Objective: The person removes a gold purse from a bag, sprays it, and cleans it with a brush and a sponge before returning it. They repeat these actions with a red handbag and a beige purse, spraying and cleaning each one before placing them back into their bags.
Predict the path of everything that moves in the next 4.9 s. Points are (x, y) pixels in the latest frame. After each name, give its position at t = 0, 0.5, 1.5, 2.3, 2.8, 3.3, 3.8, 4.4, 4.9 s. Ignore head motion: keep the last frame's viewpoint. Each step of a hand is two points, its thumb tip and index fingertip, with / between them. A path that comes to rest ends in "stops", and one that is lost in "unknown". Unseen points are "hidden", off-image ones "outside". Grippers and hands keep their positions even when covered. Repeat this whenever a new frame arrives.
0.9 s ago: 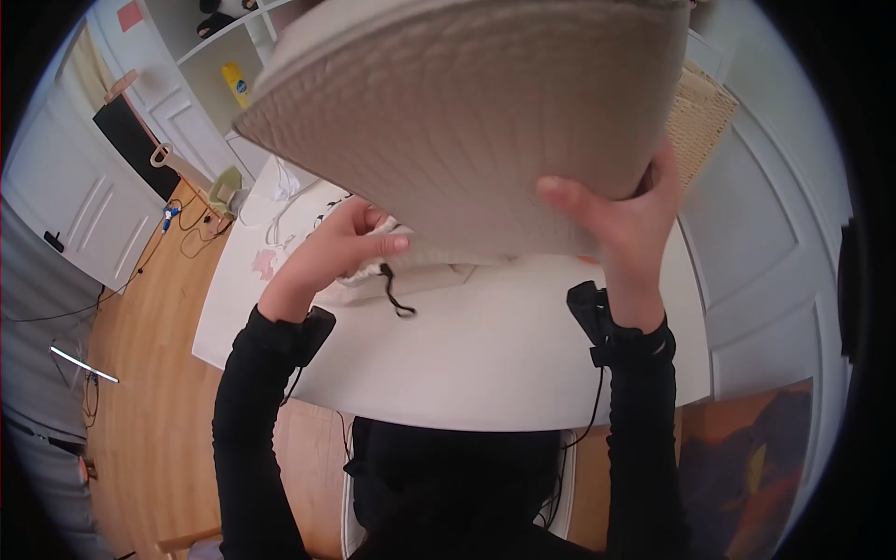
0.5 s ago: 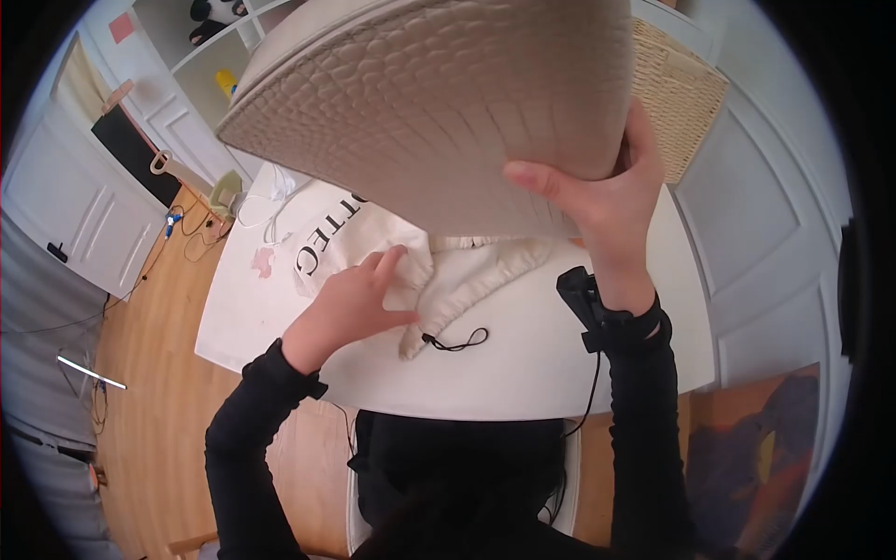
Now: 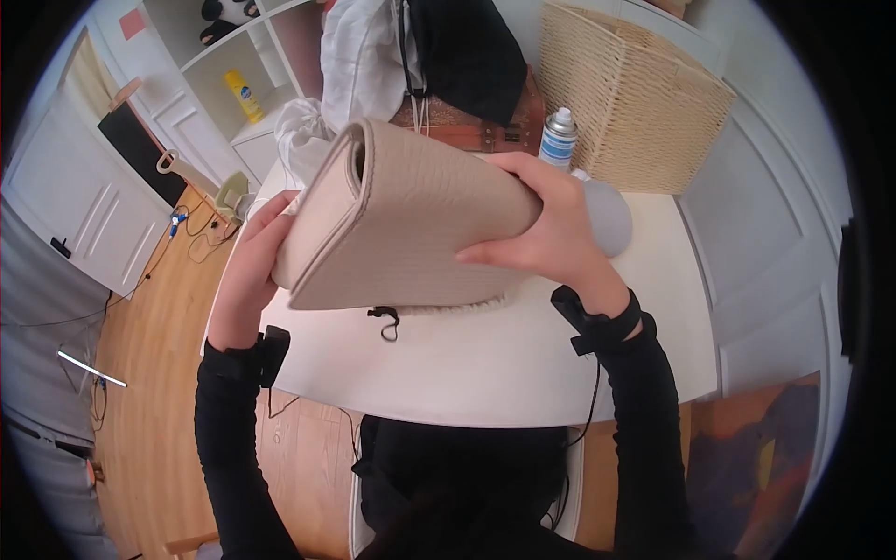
beige textured purse: (399, 217) (444, 196) (443, 251) (453, 251) (497, 237) (503, 220) (482, 166) (531, 172) (507, 236)
cream drawstring dust bag: (406, 305) (377, 280) (405, 207) (420, 208) (443, 234) (431, 254) (440, 244) (533, 263) (470, 276)
left hand: (301, 211)/(314, 196) (313, 269)/(315, 232) (359, 247)/(361, 248) (358, 231)/(362, 209) (470, 264)/(480, 197) (427, 253)/(423, 187) (378, 227)/(362, 165) (414, 241)/(394, 162) (405, 257)/(403, 206)
right hand: (463, 251)/(476, 172) (491, 219)/(510, 156) (488, 266)/(474, 221) (511, 255)/(495, 207) (495, 240)/(482, 199) (552, 227)/(552, 203) (600, 143)/(598, 134) (697, 131)/(686, 116) (664, 137)/(649, 137)

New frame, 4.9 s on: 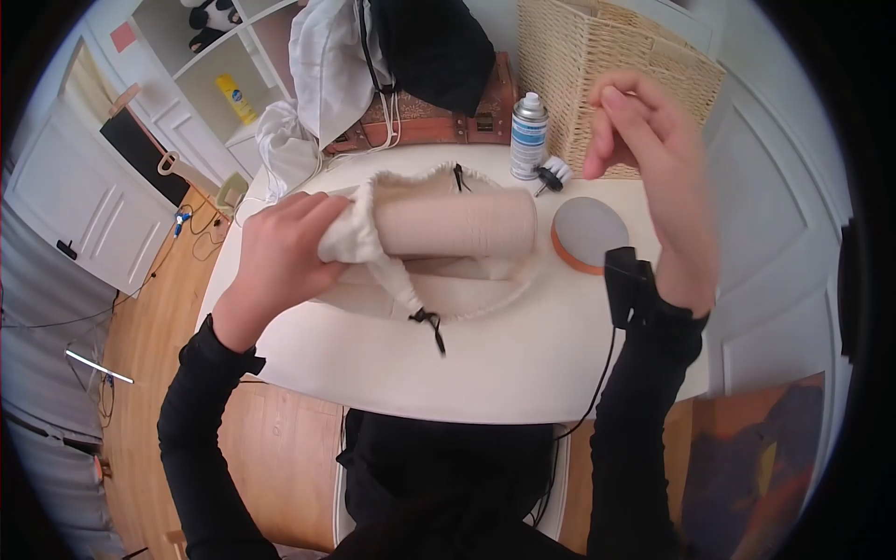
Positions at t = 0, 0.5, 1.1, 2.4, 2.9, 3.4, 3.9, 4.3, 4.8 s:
cream drawstring dust bag: (413, 266) (417, 266) (411, 247) (428, 250) (422, 248) (414, 231) (418, 236) (422, 236) (431, 133)
left hand: (350, 249)/(342, 200) (345, 259)/(338, 208) (361, 264)/(359, 218) (350, 134)/(361, 118) (398, 188)/(408, 178) (274, 124)/(284, 126) (266, 189)/(279, 186) (350, 316)/(351, 239) (249, 143)/(245, 96)
right hand: (600, 101)/(585, 104) (511, 186)/(506, 180) (573, 167)/(574, 124) (524, 353)/(525, 343) (513, 371)/(515, 360) (574, 357)/(576, 355) (642, 355)/(646, 338) (498, 260)/(509, 182) (534, 228)/(589, 140)

